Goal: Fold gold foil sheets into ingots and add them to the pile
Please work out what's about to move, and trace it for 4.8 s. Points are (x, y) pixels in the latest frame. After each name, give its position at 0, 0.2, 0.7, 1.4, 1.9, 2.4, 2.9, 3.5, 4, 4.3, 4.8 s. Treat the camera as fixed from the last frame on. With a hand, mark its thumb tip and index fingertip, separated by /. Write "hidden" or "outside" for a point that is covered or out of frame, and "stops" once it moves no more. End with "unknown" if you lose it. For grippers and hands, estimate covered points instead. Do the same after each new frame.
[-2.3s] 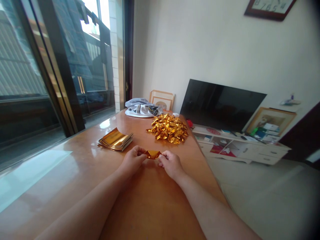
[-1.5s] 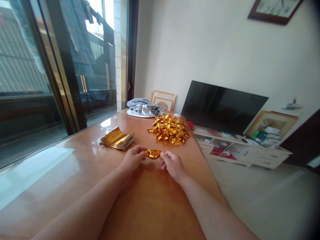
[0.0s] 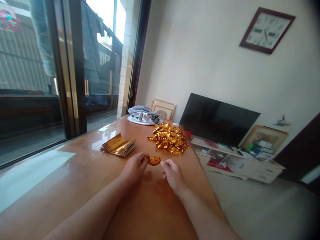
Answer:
folded gold foil ingot: (154, 161) (154, 161) (154, 162) (152, 156) (151, 156) (150, 155) (154, 154) (164, 147) stops
left hand: (148, 159)/(151, 160) (150, 160)/(151, 163) (150, 161)/(152, 164) (152, 161)/(151, 151) (154, 161)/(153, 155) (149, 162)/(152, 153) (144, 156)/(144, 152) (143, 154)/(142, 152) (142, 153)/(141, 151) (140, 151)/(140, 149) (119, 142)/(118, 140)
right hand: (162, 162)/(164, 168) (163, 161)/(165, 168) (162, 162)/(163, 167) (162, 157)/(163, 162) (160, 159)/(161, 163) (161, 159)/(162, 163) (161, 156)/(161, 161) (168, 152)/(168, 151) (167, 153)/(168, 153) (170, 156)/(170, 157) (165, 157)/(164, 154)

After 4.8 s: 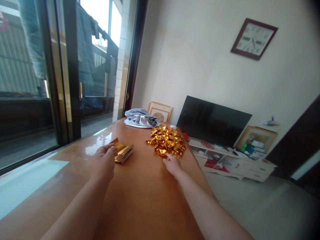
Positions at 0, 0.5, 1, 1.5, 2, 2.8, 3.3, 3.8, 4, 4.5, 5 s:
gold foil sheet with white back: (118, 147) (118, 147) (118, 147) (118, 147) (118, 147) (118, 147) (118, 147) (115, 147) (116, 146) (125, 143) (153, 163)
left hand: (117, 147)/(116, 145) (112, 148)/(110, 145) (115, 152)/(115, 150) (115, 151)/(115, 150) (116, 147)/(117, 149) (123, 154)/(123, 155) (121, 152)/(122, 157) (120, 155)/(120, 156) (120, 153)/(120, 155) (124, 148)/(120, 148) (145, 154)/(139, 156)
right hand: (165, 161)/(163, 158) (164, 174)/(163, 176) (159, 188)/(158, 194) (158, 191)/(157, 197) (157, 192)/(155, 197) (160, 196)/(156, 199) (159, 196)/(156, 198) (160, 197)/(156, 199) (160, 196)/(156, 199) (160, 196)/(156, 199) (167, 177)/(170, 164)

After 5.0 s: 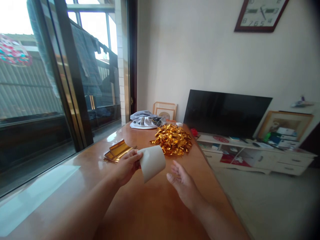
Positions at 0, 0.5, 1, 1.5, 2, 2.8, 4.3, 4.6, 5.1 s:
gold foil sheet with white back: (152, 162) (159, 179) (163, 183) (165, 180) (164, 177) stops
left hand: (143, 153)/(139, 156) (153, 164)/(151, 161) (160, 189)/(160, 182) (157, 198)/(158, 190) (158, 194)/(158, 195) (153, 198)/(154, 191) (156, 184)/(152, 190) stops
right hand: (169, 175)/(173, 162) (168, 178)/(169, 166) (171, 180)/(172, 167) (171, 179)/(171, 169) (174, 180)/(173, 183) (171, 191)/(169, 196) (173, 187)/(175, 194) (173, 187)/(176, 192) (173, 186)/(177, 191)

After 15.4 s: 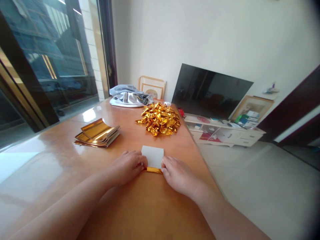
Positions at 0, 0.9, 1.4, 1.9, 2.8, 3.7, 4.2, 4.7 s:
left hand: (143, 167)/(145, 171) (145, 166)/(146, 170) (144, 167)/(145, 171) (143, 166)/(145, 171) (135, 167)/(143, 169) (142, 174)/(143, 169) (142, 172)/(142, 169) (140, 157)/(140, 159)
right hand: (164, 169)/(164, 171) (155, 180)/(153, 179) (164, 180)/(166, 183) (159, 176)/(157, 180) (150, 175)/(143, 173) (156, 172)/(155, 174) (158, 167)/(155, 163) (160, 165)/(157, 162)

